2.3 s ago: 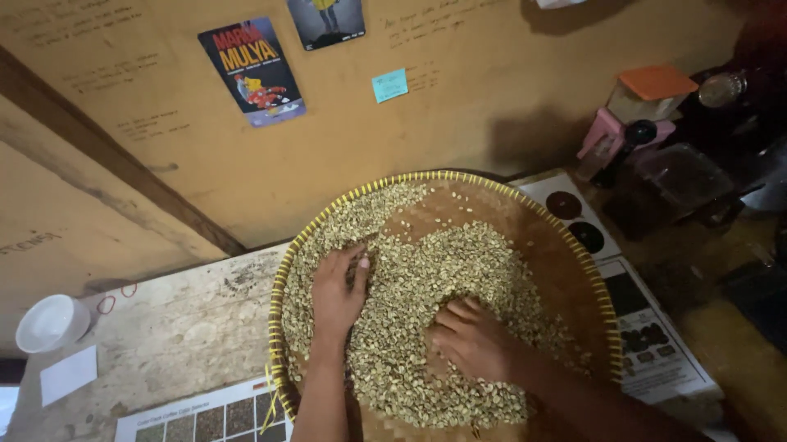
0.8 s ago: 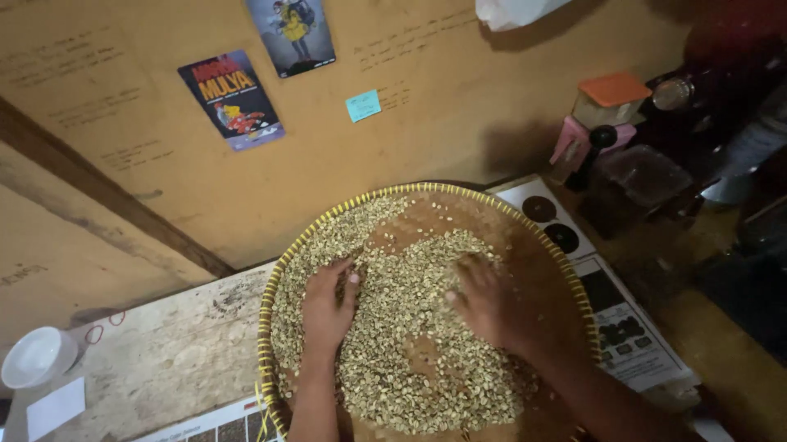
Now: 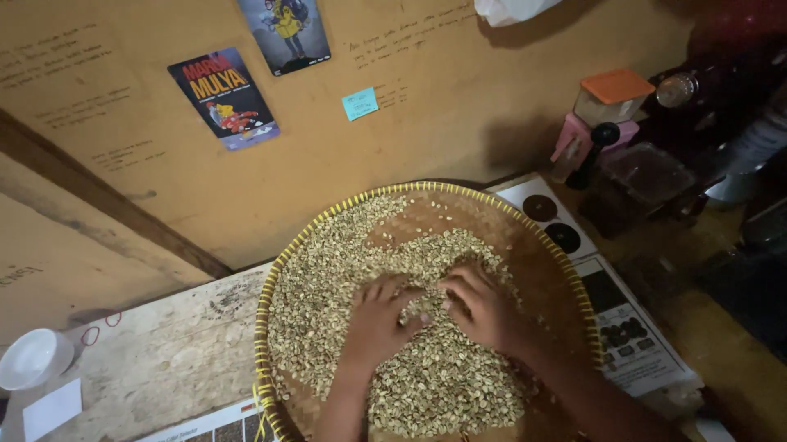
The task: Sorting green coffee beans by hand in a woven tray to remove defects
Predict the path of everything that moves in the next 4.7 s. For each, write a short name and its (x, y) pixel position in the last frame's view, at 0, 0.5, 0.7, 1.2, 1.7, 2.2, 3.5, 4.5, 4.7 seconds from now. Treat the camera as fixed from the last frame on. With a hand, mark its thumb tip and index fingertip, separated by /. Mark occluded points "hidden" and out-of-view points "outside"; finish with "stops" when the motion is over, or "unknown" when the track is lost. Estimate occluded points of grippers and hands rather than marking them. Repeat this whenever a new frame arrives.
pile of green coffee beans: (400, 313) (398, 316) (398, 318) (394, 316) (395, 304) (395, 302) (408, 313) (382, 329) (375, 332)
left hand: (427, 317)/(425, 292) (362, 295)/(371, 274) (356, 282)/(356, 270) (335, 281)/(326, 267) (337, 287)/(335, 272) (419, 324)/(420, 293) (379, 321)/(394, 298) (317, 276)/(327, 269) (316, 283)/(328, 265)
right hand: (446, 301)/(439, 285) (438, 325)/(430, 316) (442, 311)/(436, 308) (431, 321)/(424, 315) (385, 388)/(360, 360) (449, 281)/(444, 269) (459, 278)/(459, 260) (367, 314)/(363, 297) (404, 358)/(392, 342)

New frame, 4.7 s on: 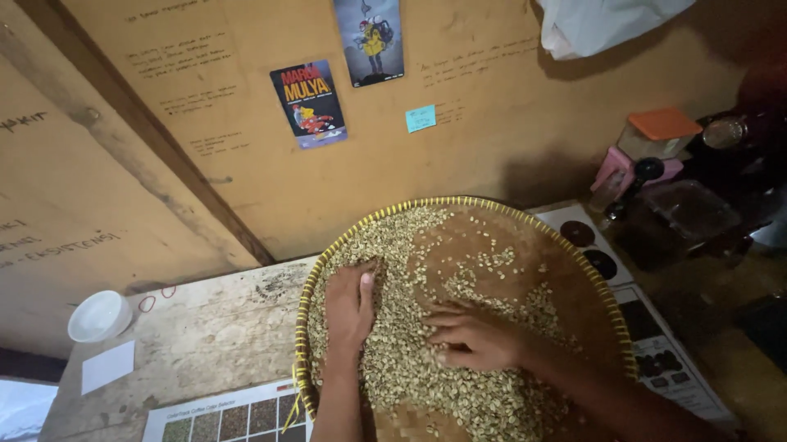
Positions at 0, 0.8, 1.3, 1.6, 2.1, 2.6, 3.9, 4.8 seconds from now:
pile of green coffee beans: (412, 331) (438, 321) (443, 318) (436, 312) (439, 303) (440, 308) (441, 303) (437, 297)
left hand: (365, 277)/(374, 263) (375, 282)/(381, 265) (396, 294)/(386, 272) (418, 299)/(420, 284) (299, 285)/(312, 275) (312, 282)/(325, 270) (407, 293)/(407, 280) (403, 285)/(401, 272)
right hand: (438, 359)/(426, 344) (461, 387)/(443, 363) outside/(428, 420) (439, 369)/(436, 368) (353, 398)/(345, 374) (370, 310)/(372, 280) (422, 361)/(423, 355) (438, 343)/(434, 342)

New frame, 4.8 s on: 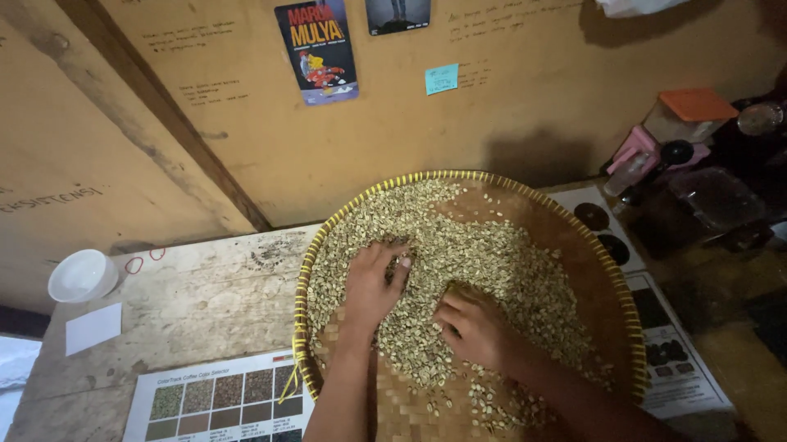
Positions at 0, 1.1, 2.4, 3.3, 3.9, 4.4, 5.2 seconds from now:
pile of green coffee beans: (443, 276) (446, 276) (446, 284) (441, 279) (446, 280) (450, 293) (450, 285)
left hand: (408, 262)/(408, 248) (406, 261)/(405, 245) (398, 261)/(400, 248) (396, 257)/(396, 245) (426, 283)/(426, 260) (426, 282)/(424, 260) (409, 267)/(407, 245)
right hand: (441, 322)/(437, 321) (430, 328)/(435, 330) (468, 383)/(451, 357) (439, 330)/(444, 327) (500, 290)/(499, 294) outside/(785, 258) (464, 383)/(443, 346)

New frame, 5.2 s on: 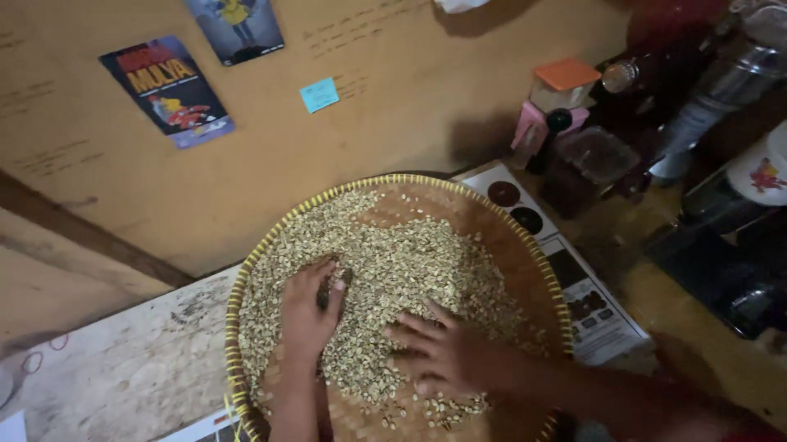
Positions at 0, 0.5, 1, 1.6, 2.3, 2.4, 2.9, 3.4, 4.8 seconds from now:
pile of green coffee beans: (387, 292) (386, 283) (386, 285) (390, 289) (384, 276) (382, 278) (380, 278) (394, 287) (378, 288)
left hand: (339, 286)/(333, 264) (318, 274)/(312, 260) (306, 277)/(296, 262) (339, 281)/(344, 267) (307, 280)/(322, 260) (307, 278)/(322, 258) (312, 279)/(325, 258) (327, 284)/(335, 267) (291, 280)/(307, 258)
right hand: (416, 387)/(389, 356) (359, 409)/(338, 389) (336, 304)/(329, 275) (433, 277)/(430, 249) (360, 321)/(373, 320) (361, 322)/(375, 321) (375, 313)/(383, 314) (582, 237)/(580, 239) (358, 321)/(357, 295)

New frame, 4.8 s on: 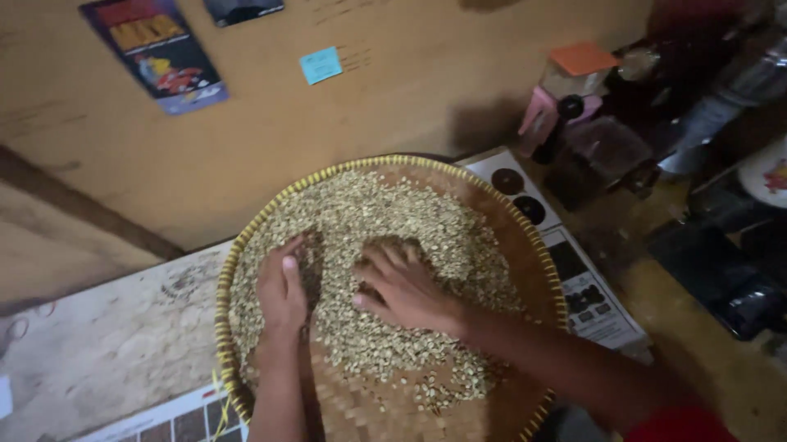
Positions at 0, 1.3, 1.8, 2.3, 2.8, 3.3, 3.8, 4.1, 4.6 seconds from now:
left hand: (286, 257)/(303, 236) (322, 257)/(320, 245) (420, 306)/(416, 280) (351, 283)/(354, 260) (348, 269)/(342, 249) (347, 267)/(339, 251) stops
right hand: (353, 303)/(353, 276) (357, 270)/(349, 249) (441, 247)/(426, 234) (454, 312)/(444, 292) (441, 330)/(433, 327) (436, 330)/(441, 333) (446, 315)/(450, 326) (434, 328)/(421, 323) (435, 331)/(435, 336)

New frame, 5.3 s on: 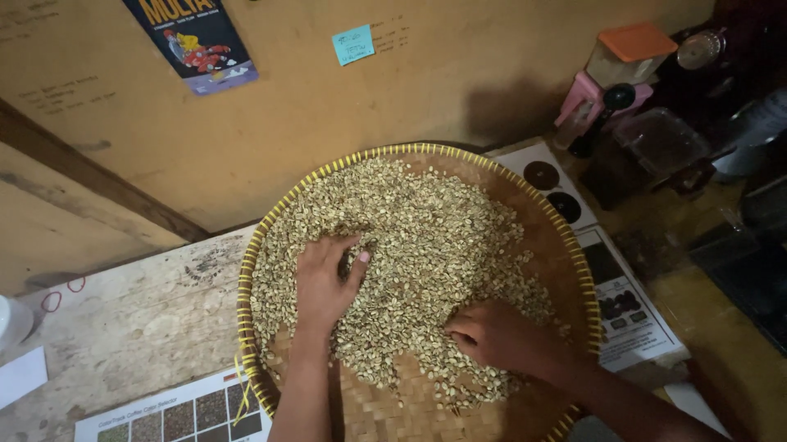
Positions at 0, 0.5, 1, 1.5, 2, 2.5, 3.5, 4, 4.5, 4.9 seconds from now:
pile of green coffee beans: (402, 268) (402, 268) (402, 268) (402, 268) (402, 268) (402, 268) (402, 268) (400, 268) (401, 255) (411, 253)
left hand: (366, 256)/(358, 237) (366, 255)/(358, 237) (365, 255)/(357, 238) (366, 255)/(358, 236) (367, 255)/(358, 237) (365, 254)/(359, 236) (357, 256)/(352, 238) (347, 253)/(343, 236) (335, 247)/(331, 232) (295, 244)/(294, 227)
right hand: (458, 334)/(449, 335) (461, 326)/(462, 332) (461, 328)/(458, 330) (451, 325)/(454, 328) (446, 323)/(455, 331) (481, 320)/(479, 314) (656, 222)/(645, 212) (458, 314)/(440, 300) (394, 336)/(388, 331) (341, 405)/(323, 380)

